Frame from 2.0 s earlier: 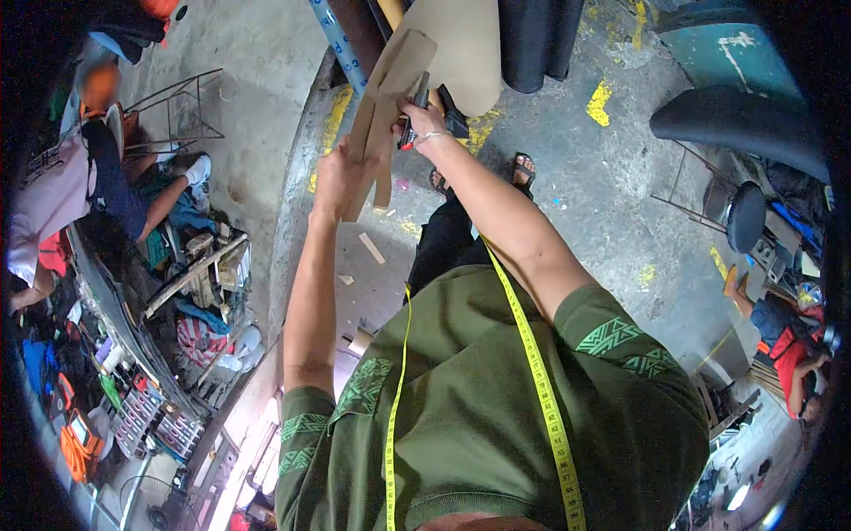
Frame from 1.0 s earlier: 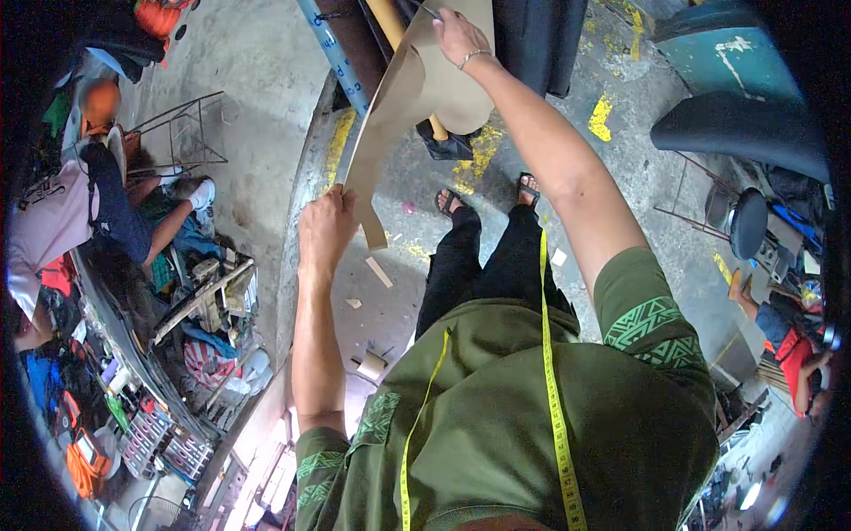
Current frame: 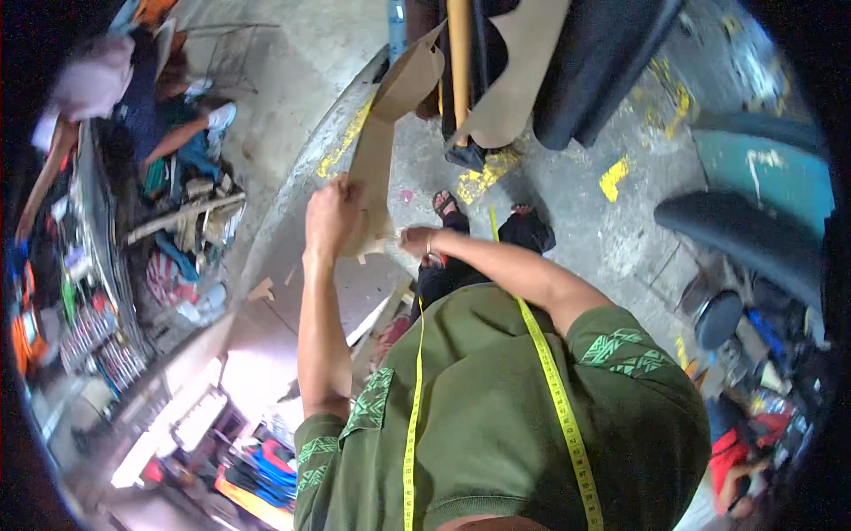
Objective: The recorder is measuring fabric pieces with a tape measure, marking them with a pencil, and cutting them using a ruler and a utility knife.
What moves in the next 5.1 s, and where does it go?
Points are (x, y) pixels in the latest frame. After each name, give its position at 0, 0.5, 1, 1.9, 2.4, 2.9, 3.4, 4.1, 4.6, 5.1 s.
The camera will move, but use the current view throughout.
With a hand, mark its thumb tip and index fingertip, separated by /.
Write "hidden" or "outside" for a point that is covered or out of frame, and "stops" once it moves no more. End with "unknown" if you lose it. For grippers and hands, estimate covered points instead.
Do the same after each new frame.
large beige fabric panel: (383, 133) (409, 346) (532, 480) (521, 512) (494, 500) (486, 497) (485, 492) (493, 504) (498, 496) (499, 494)
utility knife: (502, 169) (496, 259) (497, 453) (496, 514) (457, 501) (370, 496) (425, 474) (424, 481) (473, 490) (477, 475)
long metal ruler: hidden hidden (429, 464) (429, 464) (429, 464) (429, 464) (438, 456) (439, 472) (480, 485) (481, 469)
beige fabric scrap: hidden (383, 298) (518, 468) (506, 514) (475, 499) (397, 492) stops
left hand: (357, 187)/(350, 188) (416, 400)/(408, 397) (534, 494)/(523, 494) (509, 520)/(505, 519) (489, 512)/(490, 511) (479, 506)/(479, 505) (482, 504)/(476, 503) (466, 486)/(466, 486) (489, 496)/(489, 500) (483, 499)/(480, 503)
right hand: (407, 250)/(414, 249) (499, 271)/(504, 262) (484, 461)/(487, 452) (492, 511)/(493, 512) (457, 500)/(454, 497) (376, 498)/(368, 494) (435, 474)/(423, 473) (428, 480)/(422, 482) (476, 490)/(468, 490) (477, 473)/(470, 477)

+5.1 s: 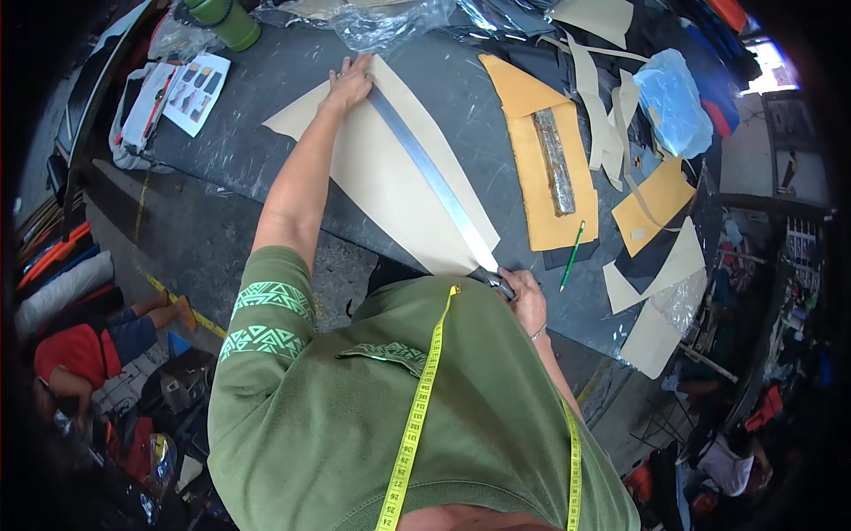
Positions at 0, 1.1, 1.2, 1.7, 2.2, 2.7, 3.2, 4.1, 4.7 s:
utility knife: (499, 283) (498, 263) (500, 265) (509, 235) (378, 75) (381, 73) (397, 103) (501, 255) (597, 285)
long metal ruler: (432, 175) (438, 177) (440, 175) (436, 172) (421, 163) (408, 156) (408, 158) (445, 180) (438, 178)
left hand: (374, 76)/(368, 55) (395, 125)/(364, 84) (413, 146)/(377, 95) (422, 155)/(381, 94) (425, 167)/(386, 98) (427, 167)/(390, 105) (423, 148)/(390, 93) (419, 163)/(383, 98) (410, 150)/(384, 103)
right hand: (503, 295)/(507, 272) (499, 279)/(508, 262) (499, 279)/(508, 263) (506, 249)/(511, 221) (386, 85)/(381, 60) (384, 86)/(382, 60) (409, 114)/(400, 90) (512, 279)/(510, 247) (593, 297)/(607, 277)

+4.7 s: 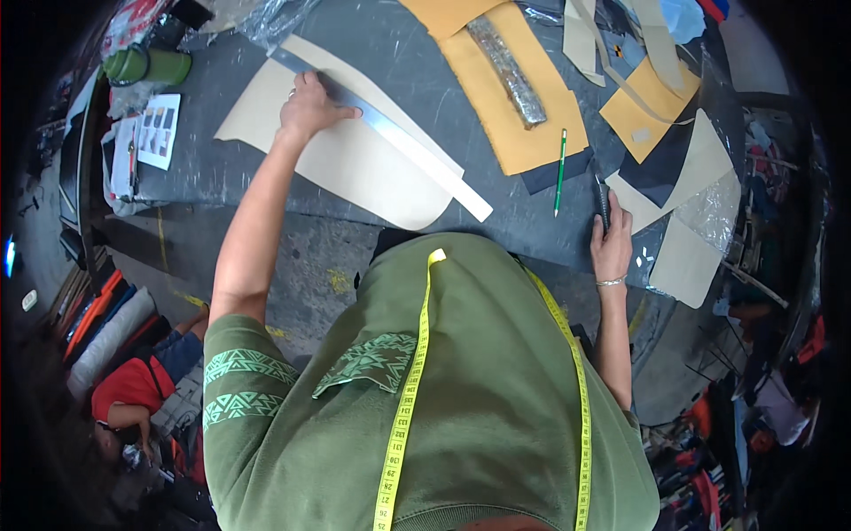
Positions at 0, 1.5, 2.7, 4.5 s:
large beige fabric panel: (348, 149) (348, 149) (348, 149) (356, 118)
long metal ruler: (383, 126) (383, 126) (366, 116) (472, 121)
green pencil: (560, 173) (485, 175) (466, 179) (540, 320)
narrow beige fabric strip: (392, 106) (410, 118) hidden outside
left hand: (353, 108)/(314, 74) (372, 65)/(379, 65) outside (337, 69)/(323, 57)
right hand: (600, 218)/(611, 192) (469, 192)/(495, 186) (461, 198)/(479, 199) (535, 323)/(494, 293)

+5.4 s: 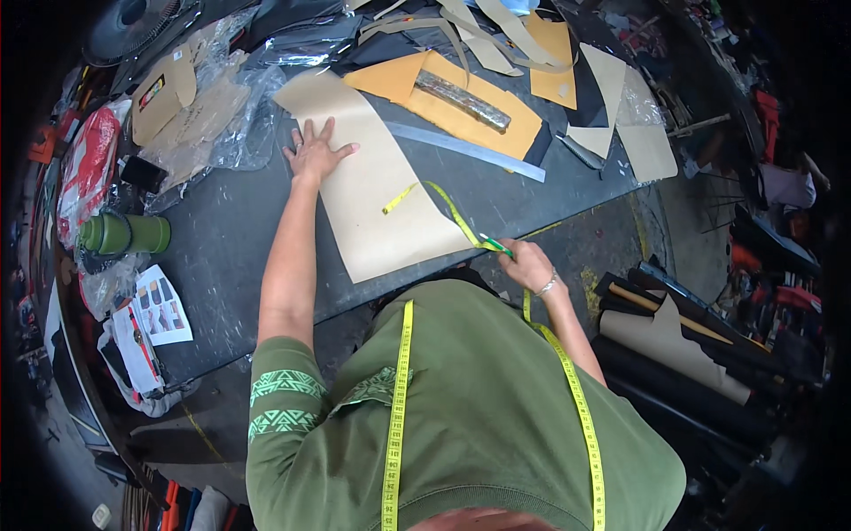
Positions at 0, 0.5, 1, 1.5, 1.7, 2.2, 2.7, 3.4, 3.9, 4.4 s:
large beige fabric panel: (372, 186) (370, 173) (369, 188) (375, 216) stops
green pencil: (497, 247) (409, 200) (385, 205) (382, 235) (369, 223) (391, 212) (379, 220) (382, 219) stops
yellow tape measure: (532, 312) (564, 325) (564, 312) (445, 269) (412, 277) (424, 268) (428, 269) stops
left hand: (359, 151)/(330, 118) (368, 198)/(345, 166) (373, 261)/(326, 244) (379, 277)/(373, 272) (384, 285)/(381, 275) (386, 279)/(368, 261) (395, 278)/(379, 256) unknown
right hand: (502, 257)/(499, 247) (426, 203)/(414, 190) (405, 200)/(403, 199) (392, 248)/(386, 248) (377, 251)/(374, 242) (393, 247)/(399, 243) (382, 244)/(388, 236) unknown

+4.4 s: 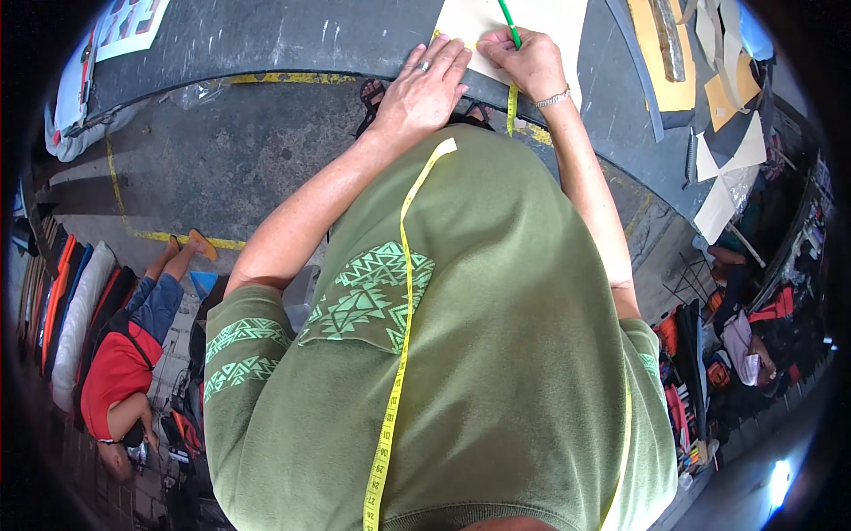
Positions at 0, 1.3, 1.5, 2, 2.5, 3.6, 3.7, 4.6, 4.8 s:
large beige fabric panel: (525, 19) (525, 19) (525, 19) (525, 19) (525, 19) (520, 1) outside (431, 14) (436, 7)
green pencil: (509, 23) (559, 56) (559, 47) (556, 47) (551, 46) (500, 90) (515, 82) outside outside
yellow tape measure: (512, 109) (598, 118) (598, 119) (599, 117) (599, 116) (521, 184) (496, 148) (439, 98) (444, 108)
left hand: (470, 86)/(471, 52) (477, 86)/(491, 53) (478, 88)/(481, 49) (478, 88)/(482, 49) (479, 88)/(481, 49) outside (440, 1)/outside (351, 109)/(347, 92) (401, 58)/(402, 35)
right hand: (486, 45)/(494, 42) (516, 43)/(512, 36) (519, 43)/(520, 41) (514, 45)/(518, 42) (510, 45)/(516, 47) (506, 71)/(512, 58) (515, 59)/(519, 51) outside outside

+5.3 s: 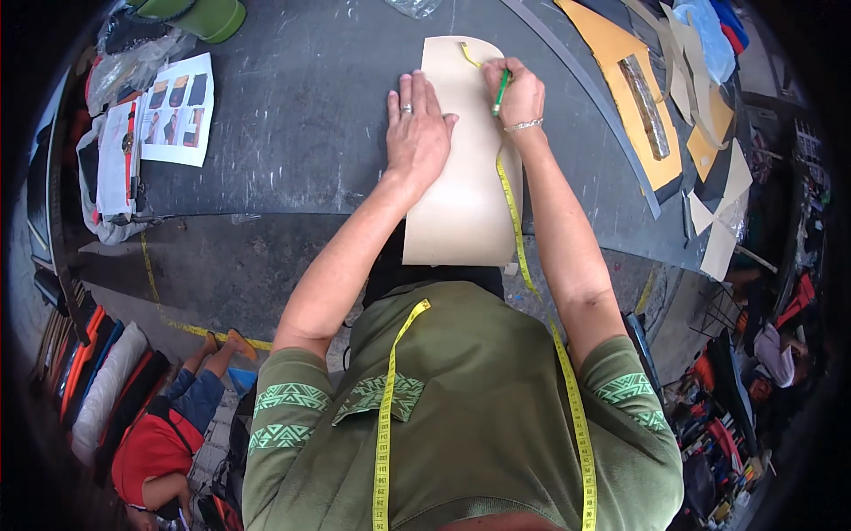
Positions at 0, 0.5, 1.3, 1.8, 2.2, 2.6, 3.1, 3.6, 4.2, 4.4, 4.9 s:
green pencil: (500, 92) (481, 85) (481, 69) (481, 68) (481, 67) (531, 71) (525, 45) (526, 42) (510, 38) (512, 32) (571, 339)
yellow tape measure: (512, 212) (517, 207) (519, 210) (519, 211) (518, 209) (524, 203) (545, 110) (548, 116) (548, 109) (549, 109) (547, 300)
left hand: (455, 113)/(428, 81) (471, 102)/(457, 69) (472, 89)/(457, 56) (472, 89)/(458, 56) (471, 88)/(459, 56) (470, 84)/(459, 52) (470, 85)/(464, 55) (469, 86)/(464, 57) (470, 87)/(464, 56) (471, 86)/(465, 56) (452, 101)/(440, 66)
right hand: (492, 65)/(495, 65) (474, 64)/(472, 60) (461, 51)/(469, 47) (460, 50)/(469, 48) (463, 50)/(471, 50) (520, 46)/(523, 38) (487, 41)/(494, 42) (488, 41)/(497, 45) (481, 43)/(495, 46) (485, 42)/(495, 44) (553, 342)/(546, 339)

